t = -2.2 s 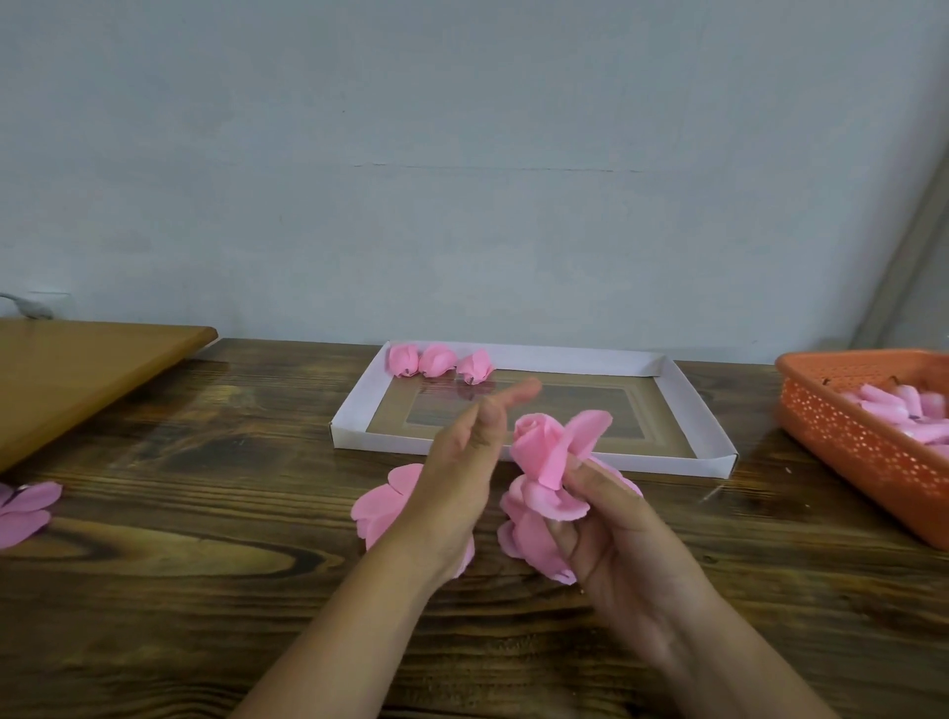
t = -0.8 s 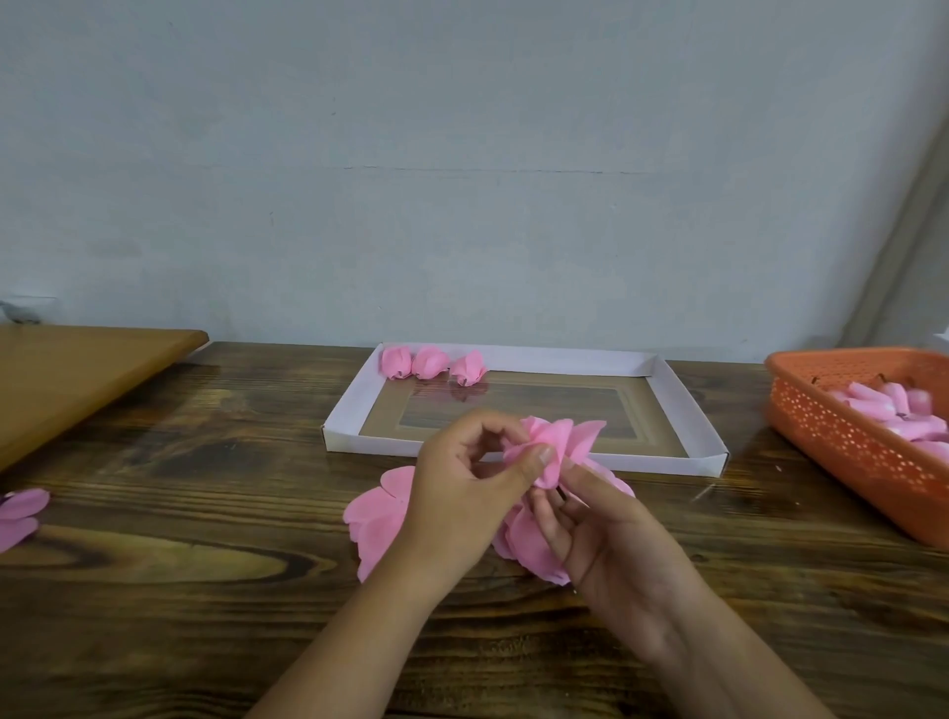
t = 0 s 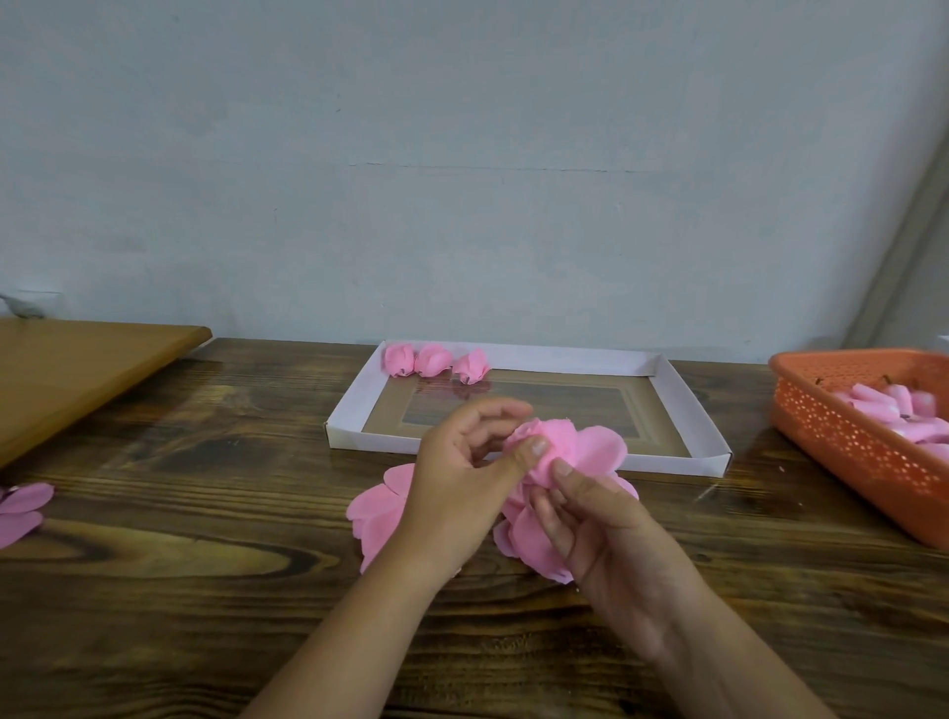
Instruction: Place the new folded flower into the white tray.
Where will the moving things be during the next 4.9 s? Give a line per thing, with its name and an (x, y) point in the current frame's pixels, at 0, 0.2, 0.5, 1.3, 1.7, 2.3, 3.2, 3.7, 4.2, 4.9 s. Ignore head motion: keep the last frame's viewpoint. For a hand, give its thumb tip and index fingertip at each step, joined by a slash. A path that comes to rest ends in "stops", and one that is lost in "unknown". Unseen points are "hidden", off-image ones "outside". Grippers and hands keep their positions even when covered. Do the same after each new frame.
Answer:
pink folded rose: (559, 451) (559, 451) (555, 447) (599, 420) (599, 421) (578, 435) (554, 448) (561, 447) (585, 431) (575, 438)
left hand: (546, 441)/(537, 407) (548, 450)/(531, 409) (541, 447)/(527, 413) (575, 500)/(579, 409) (539, 458)/(558, 433) (555, 469)/(560, 454) (565, 449)/(546, 383) (566, 450)/(547, 389) (593, 467)/(571, 406) (575, 464)/(564, 428)
right hand: (549, 470)/(528, 469) (548, 471)/(523, 467) (534, 480)/(524, 469) (616, 444)/(560, 429) (624, 447)/(580, 439) (582, 444)/(545, 453) (560, 462)/(521, 470) (559, 480)/(529, 481) (596, 469)/(537, 448) (591, 479)/(539, 462)

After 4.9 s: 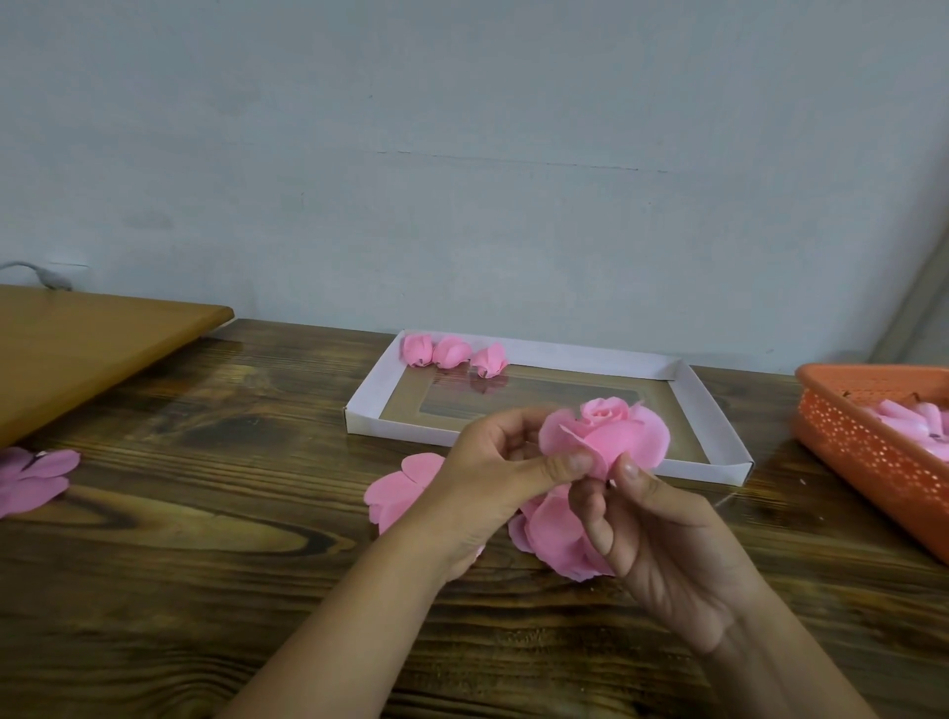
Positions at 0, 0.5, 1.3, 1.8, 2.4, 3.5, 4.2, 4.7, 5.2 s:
pink folded rose: (605, 436) (605, 437) (582, 454) (575, 454) (576, 451) (583, 439) (579, 440) (581, 445) (588, 448)
left hand: (603, 462)/(591, 426) (576, 444)/(576, 414) (558, 430)/(570, 418) (540, 423)/(548, 415) (534, 427)/(561, 419) (600, 471)/(581, 421) (591, 459)/(585, 419) (585, 467)/(584, 420) (593, 475)/(589, 422)
right hand: (623, 477)/(566, 458) (620, 474)/(579, 462) (591, 503)/(558, 486) (572, 489)/(551, 479) (571, 475)/(555, 476) (577, 470)/(555, 443) (609, 441)/(588, 429) (627, 451)/(597, 418) (635, 452)/(606, 404)

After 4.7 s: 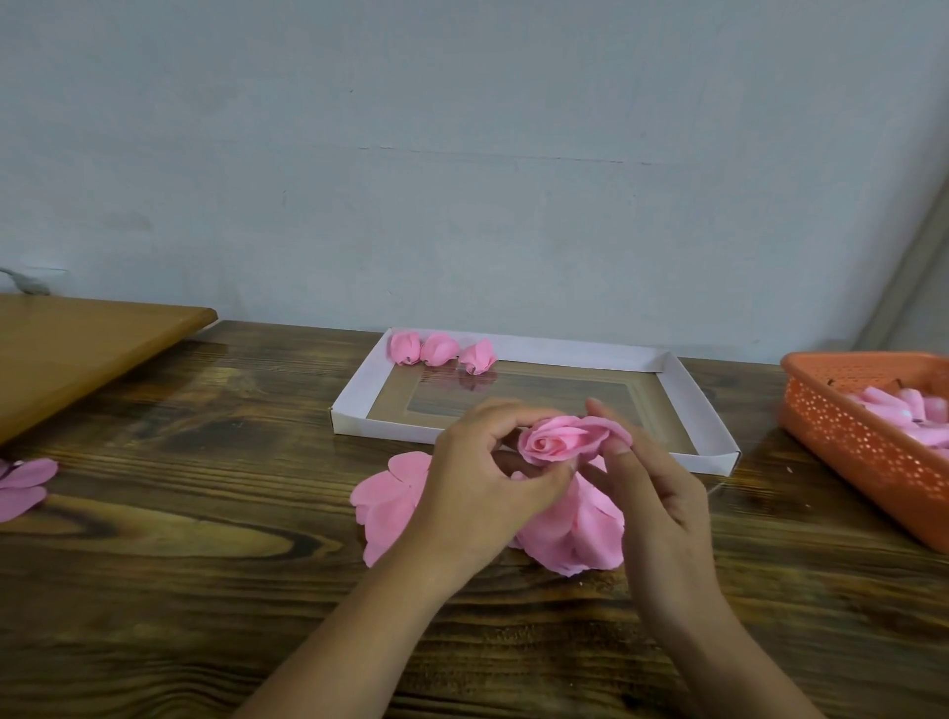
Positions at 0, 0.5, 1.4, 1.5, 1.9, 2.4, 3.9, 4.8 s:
pink folded rose: (565, 440) (572, 443) (581, 460) (581, 461) (574, 459) (565, 443) (566, 459) (563, 465)
left hand: (570, 461)/(569, 414) (578, 469)/(574, 416) (584, 481)/(588, 438) (583, 483)/(591, 439) (581, 475)/(583, 429) (571, 464)/(570, 419) (583, 481)/(577, 400) (589, 482)/(589, 432)
right hand: (611, 445)/(581, 412) (619, 446)/(589, 397) (637, 429)/(597, 451) (631, 429)/(601, 444) (608, 439)/(587, 437) (618, 472)/(592, 422) (605, 474)/(583, 427) (587, 447)/(584, 424)

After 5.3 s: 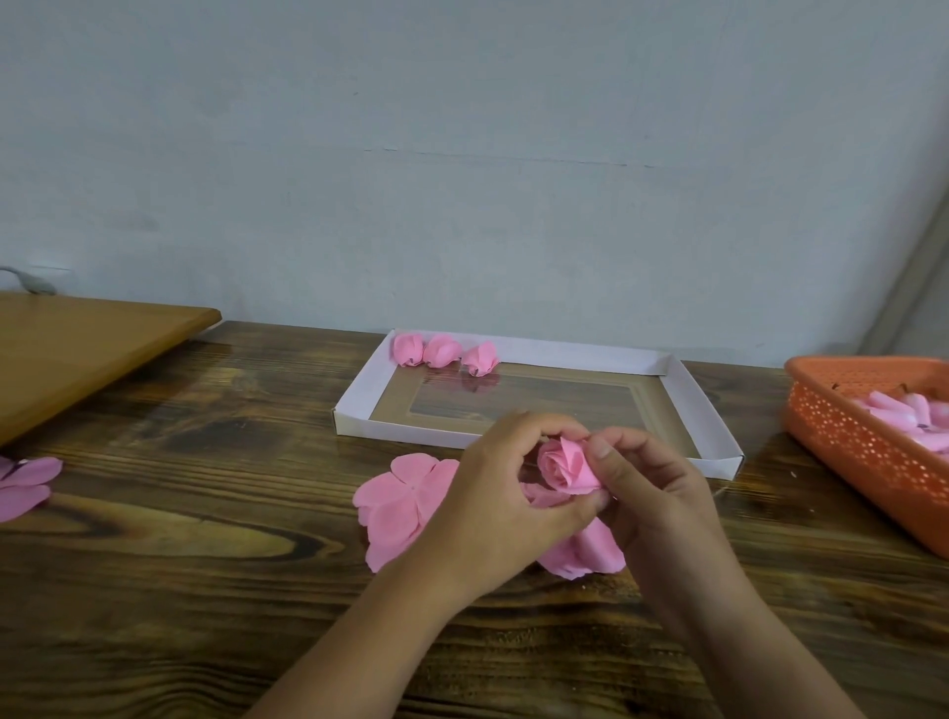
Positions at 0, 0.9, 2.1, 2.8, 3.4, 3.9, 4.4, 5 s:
pink folded rose: (568, 465) (560, 449) (516, 465) (518, 478) (528, 481) (520, 485) stops
left hand: (603, 494)/(587, 429) (591, 464)/(581, 430) (554, 418)/(558, 466) (551, 407)/(539, 461) (545, 417)/(533, 473) (542, 415)/(524, 471) (531, 416)/(511, 469) (533, 406)/(541, 452)
right hand: (593, 452)/(579, 456) (582, 462)/(546, 450) (527, 519)/(528, 565) (535, 477)/(491, 503) (510, 511)/(503, 468) (536, 494)/(505, 487) (509, 501)/(511, 479) (517, 498)/(513, 478)

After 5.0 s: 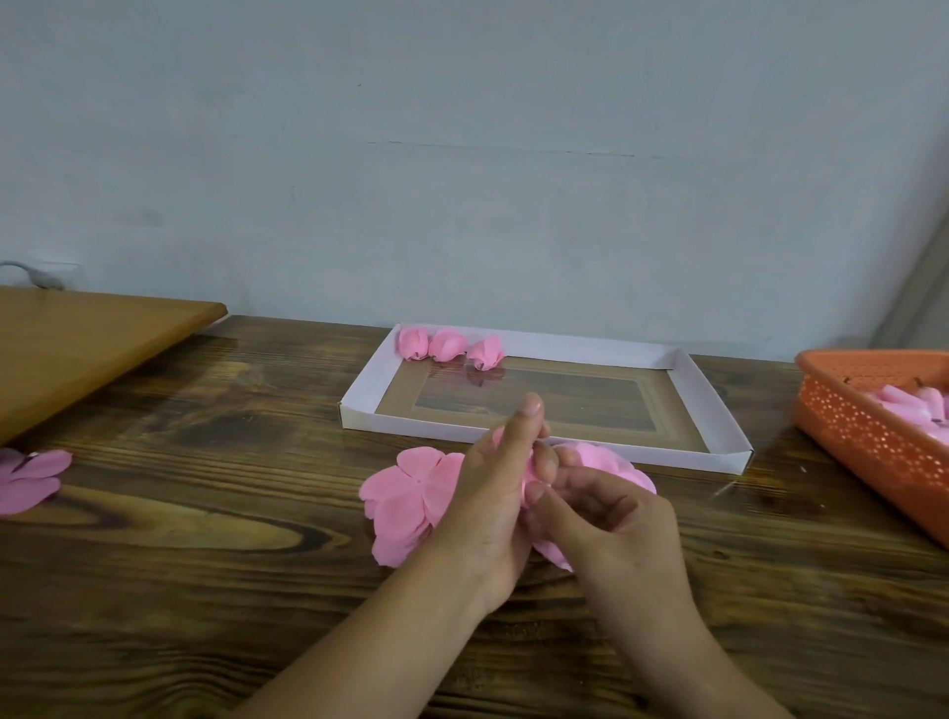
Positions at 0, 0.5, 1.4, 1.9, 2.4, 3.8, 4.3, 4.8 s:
pink folded rose: (528, 471) (525, 473) (537, 478) (572, 440) (598, 424) (568, 402) (529, 337) (534, 352)
left hand: (541, 399)/(549, 445) (534, 397)/(555, 402) (546, 412)/(571, 394) (576, 413)/(555, 390) (600, 465)/(587, 455) (549, 420)/(542, 400) (529, 338)/(524, 340) (527, 349)/(517, 360)
right hand: (524, 491)/(521, 471) (509, 506)/(522, 464) (538, 481)/(518, 473) (576, 462)/(563, 449) (598, 459)/(583, 442) (597, 456)/(583, 457) (599, 479)/(601, 458) (597, 474)/(608, 460)

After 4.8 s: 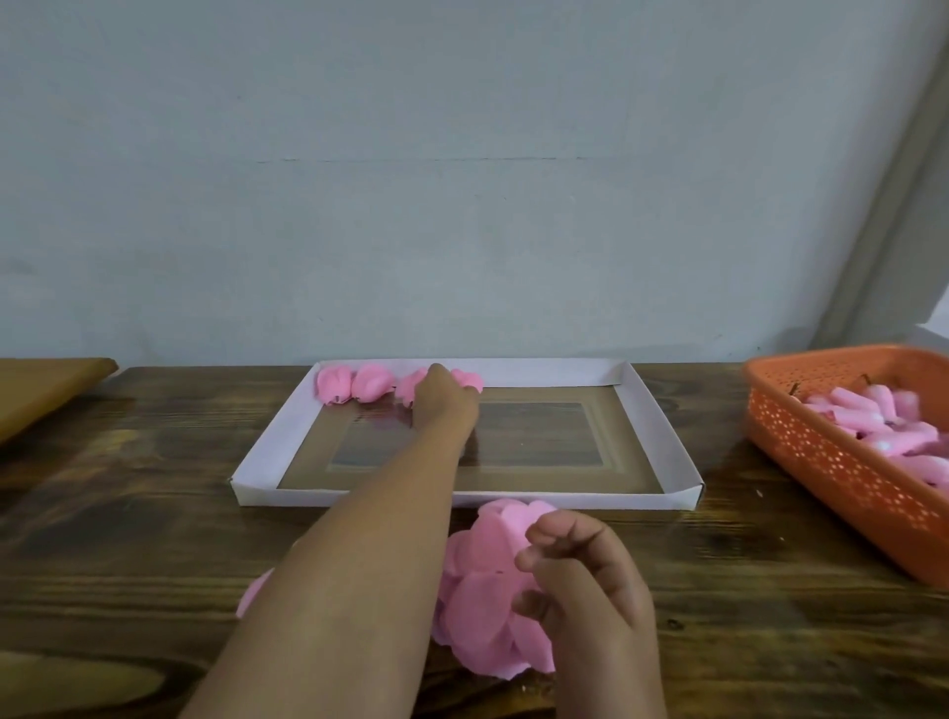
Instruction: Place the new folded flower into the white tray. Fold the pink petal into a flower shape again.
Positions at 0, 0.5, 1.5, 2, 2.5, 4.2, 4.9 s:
left hand: (459, 380)/(452, 392) (427, 366)/(420, 379) (481, 567)/(494, 528) (516, 593)/(518, 541) unknown
right hand: (518, 560)/(525, 548) (537, 551)/(534, 538) (600, 516)/(596, 494) (622, 497)/(617, 470) unknown

